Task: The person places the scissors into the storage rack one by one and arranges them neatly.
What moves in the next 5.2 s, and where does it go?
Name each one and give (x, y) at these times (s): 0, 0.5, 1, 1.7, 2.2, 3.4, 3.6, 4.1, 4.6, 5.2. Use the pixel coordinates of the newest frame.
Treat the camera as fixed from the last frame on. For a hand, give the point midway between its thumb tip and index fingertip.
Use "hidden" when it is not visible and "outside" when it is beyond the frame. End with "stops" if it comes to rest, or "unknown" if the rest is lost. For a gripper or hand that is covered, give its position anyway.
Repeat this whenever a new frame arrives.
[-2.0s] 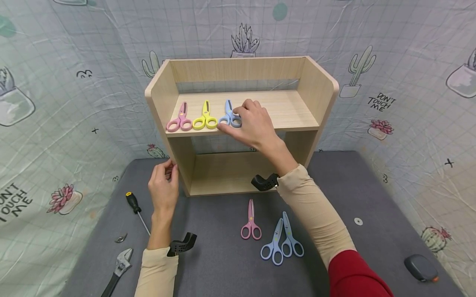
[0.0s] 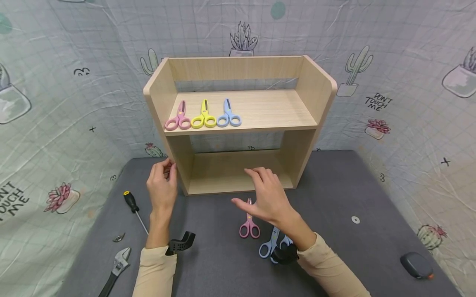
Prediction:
pink scissors: (249, 221) (249, 221) (249, 221) (250, 222) (251, 219) (248, 217) (248, 214) (249, 206) (248, 201) (252, 181)
right hand: (239, 186) (241, 206) (246, 225) (247, 230) (248, 231) (247, 228) (247, 224) (248, 216) (247, 211) (251, 194)

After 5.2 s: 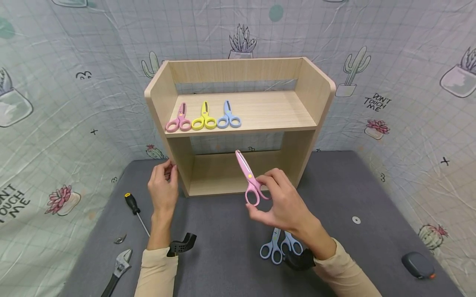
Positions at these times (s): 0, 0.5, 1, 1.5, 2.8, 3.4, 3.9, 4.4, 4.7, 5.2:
pink scissors: (252, 181) (258, 152) (259, 122) (258, 116) (251, 113) stops
right hand: (251, 194) (257, 164) (257, 134) (256, 124) (248, 120) (259, 122) (264, 147) (272, 176) (274, 191) (277, 217)

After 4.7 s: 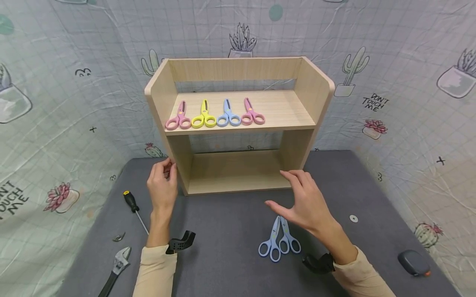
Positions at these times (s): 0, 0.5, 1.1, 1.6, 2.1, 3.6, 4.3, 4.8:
blue scissors: (286, 235) (286, 235) (286, 235) (286, 235) (287, 234) (292, 191) (294, 151) (289, 121)
right hand: (273, 189) (276, 215) (284, 235) (286, 242) (286, 246) (293, 200) (294, 162) (288, 131)

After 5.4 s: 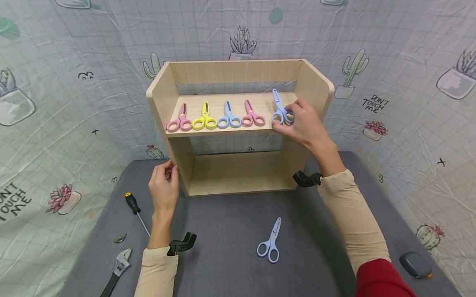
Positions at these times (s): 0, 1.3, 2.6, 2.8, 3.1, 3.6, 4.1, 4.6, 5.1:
right hand: (280, 117) (272, 116) (276, 164) (273, 178) (271, 202) (266, 229) (265, 248) (266, 247) (269, 247)

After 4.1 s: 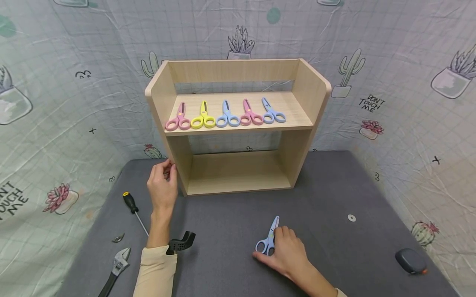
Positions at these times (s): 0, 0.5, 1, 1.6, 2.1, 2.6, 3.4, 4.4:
blue scissors: (269, 240) (269, 238) (271, 234) (272, 216) (282, 191) (296, 149) (298, 120) (295, 113)
right hand: (264, 247) (264, 246) (268, 245) (269, 225) (279, 201) (293, 158) (295, 127) (292, 121)

